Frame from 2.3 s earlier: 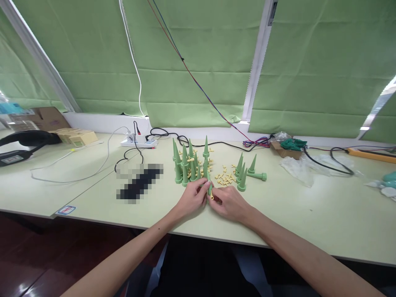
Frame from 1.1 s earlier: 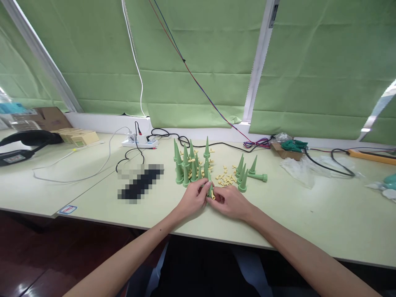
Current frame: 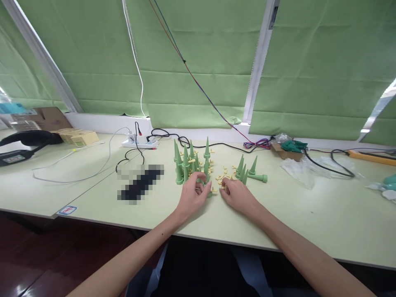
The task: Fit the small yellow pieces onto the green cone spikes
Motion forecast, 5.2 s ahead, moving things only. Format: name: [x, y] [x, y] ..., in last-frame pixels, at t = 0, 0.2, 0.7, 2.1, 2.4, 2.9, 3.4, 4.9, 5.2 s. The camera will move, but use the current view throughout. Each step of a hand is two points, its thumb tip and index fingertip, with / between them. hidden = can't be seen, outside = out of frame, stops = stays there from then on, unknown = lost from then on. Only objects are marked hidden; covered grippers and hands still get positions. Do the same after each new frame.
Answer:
small yellow piece: [222, 188] [222, 188] [219, 179] [218, 179] [219, 179] [218, 181] [217, 181] [215, 188] [215, 187]
left hand: [211, 183]/[207, 181] [209, 183]/[204, 188] [216, 194]/[214, 196] [208, 182]/[205, 182] [211, 185]/[206, 178] [213, 186]/[211, 190] [211, 184]/[209, 187] [213, 185]/[211, 190] [214, 186]/[212, 190]
right hand: [224, 189]/[223, 189] [225, 189]/[225, 191] [219, 182]/[224, 186] [220, 183]/[220, 187] [222, 181]/[222, 187] [219, 184]/[219, 188] [221, 182]/[219, 185] [216, 187]/[215, 191] [216, 186]/[222, 197]

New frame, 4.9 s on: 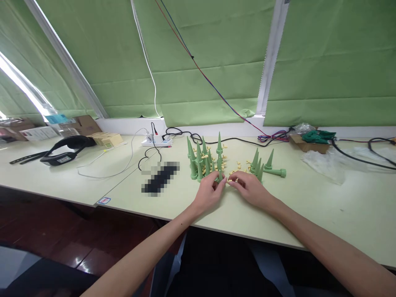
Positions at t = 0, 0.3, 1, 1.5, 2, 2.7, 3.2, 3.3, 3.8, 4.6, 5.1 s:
right hand: [230, 181]/[229, 185] [230, 179]/[236, 191] [230, 180]/[232, 187] [230, 182]/[230, 183] [228, 183]/[229, 183] [230, 182]/[230, 183] [231, 179]/[238, 189] [230, 179]/[238, 189] [230, 179]/[231, 185] [230, 179]/[232, 184] [230, 178]/[238, 187]

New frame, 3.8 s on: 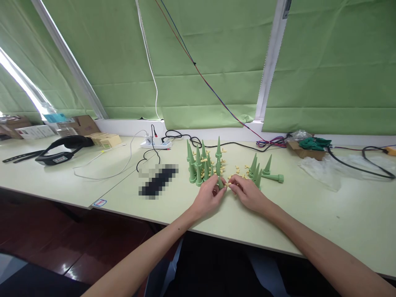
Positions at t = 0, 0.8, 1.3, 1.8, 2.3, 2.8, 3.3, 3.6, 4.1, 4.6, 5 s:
green cone spike: [220, 183] [220, 184] [221, 185] [222, 186] [218, 182] [211, 179] [209, 174] stops
green cone spike: [259, 180] [259, 180] [259, 180] [259, 180] [259, 180] [259, 180] [259, 180] [258, 181] [257, 182] [239, 187] [227, 183]
small yellow piece: [229, 184] [228, 183] [229, 184] [229, 185] [222, 186] [213, 182] [211, 182] [211, 182] [211, 182] hidden hidden
left hand: [226, 187]/[226, 187] [225, 188]/[226, 187] [226, 189]/[227, 189] [225, 190]/[227, 192] [222, 187]/[221, 188] [213, 186]/[211, 183] [206, 182]/[206, 177] [205, 183]/[203, 182] [232, 194]/[233, 196] [235, 194]/[234, 186] [227, 187]/[225, 188]
right hand: [230, 184]/[230, 189] [229, 183]/[231, 189] [230, 183]/[237, 192] [230, 182]/[238, 192] [230, 182]/[237, 192] [228, 186]/[234, 197] [229, 188]/[233, 196] [244, 172]/[244, 177] [258, 170]/[264, 178] [238, 170]/[247, 178] [232, 168]/[238, 179]

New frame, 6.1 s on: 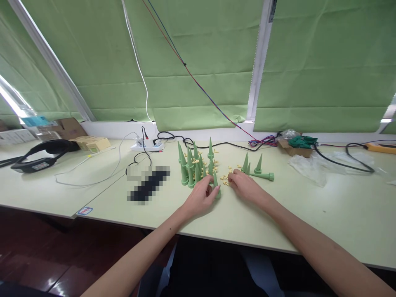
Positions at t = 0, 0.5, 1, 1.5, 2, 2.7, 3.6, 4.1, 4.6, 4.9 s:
green cone spike: [216, 187] [215, 187] [214, 189] [214, 186] [210, 183] [209, 182] [209, 183] stops
small yellow piece: hidden [225, 178] [220, 181] [220, 181] [218, 181] [216, 182] stops
left hand: [219, 187]/[213, 190] [217, 180]/[215, 186] [219, 184]/[212, 187] [218, 182]/[216, 187] [215, 179]/[213, 184] [213, 177]/[211, 183] [214, 180]/[212, 185] [215, 182]/[214, 186] [216, 183]/[216, 189] [214, 180]/[212, 189]
right hand: [232, 180]/[232, 186] [226, 176]/[226, 179] [221, 179]/[221, 183] [221, 178]/[223, 180] [221, 179]/[221, 181] [220, 181]/[221, 183] [217, 182]/[220, 188] [220, 183]/[223, 190] [219, 179]/[228, 192] [217, 181]/[222, 189]

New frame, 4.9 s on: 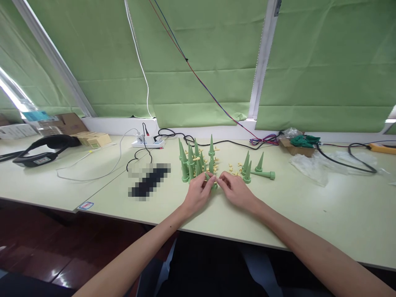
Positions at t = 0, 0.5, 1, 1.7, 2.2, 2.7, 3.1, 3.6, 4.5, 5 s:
green cone spike: [211, 182] [211, 183] [211, 182] [212, 184] [214, 177] [220, 185] [218, 179] stops
small yellow piece: [217, 181] [217, 183] [218, 182] [219, 184] [224, 176] [225, 178] [225, 178] [224, 179] [225, 176] [222, 178]
left hand: [214, 178]/[213, 186] [215, 179]/[214, 185] [215, 179]/[215, 183] [215, 181]/[217, 181] [210, 179]/[215, 176] [219, 181]/[212, 190] [219, 184]/[218, 176] [212, 178]/[211, 195] [220, 186]/[225, 177] [218, 182]/[213, 188]
right hand: [218, 179]/[222, 186] [219, 181]/[225, 190] [218, 179]/[226, 192] [219, 179]/[225, 191] [225, 169]/[229, 185] [225, 173]/[231, 185] [225, 170]/[233, 184] [225, 173]/[232, 186] [225, 168]/[233, 185] [223, 176]/[230, 185]

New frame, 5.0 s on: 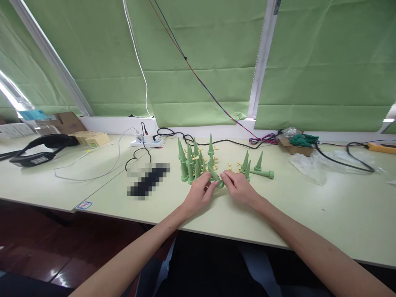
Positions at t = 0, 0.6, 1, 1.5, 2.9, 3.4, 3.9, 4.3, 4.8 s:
green cone spike: [217, 179] [216, 179] [214, 183] [212, 189] [212, 185] [212, 183] stops
small yellow piece: [221, 177] [219, 177] [217, 180] [217, 187] stops
left hand: [217, 182]/[212, 188] [215, 180]/[214, 188] [212, 179]/[209, 188] [210, 177]/[215, 182] [212, 176]/[209, 185] [216, 179]/[214, 180] [221, 185]/[215, 176] [221, 187]/[216, 185] [219, 185]/[216, 187]
right hand: [222, 175]/[229, 184] [219, 174]/[228, 187] [217, 179]/[227, 190] [216, 188]/[223, 196] [227, 180]/[221, 177] [226, 182]/[222, 182] [226, 181]/[223, 183] [227, 175]/[220, 173] [224, 175]/[221, 178]

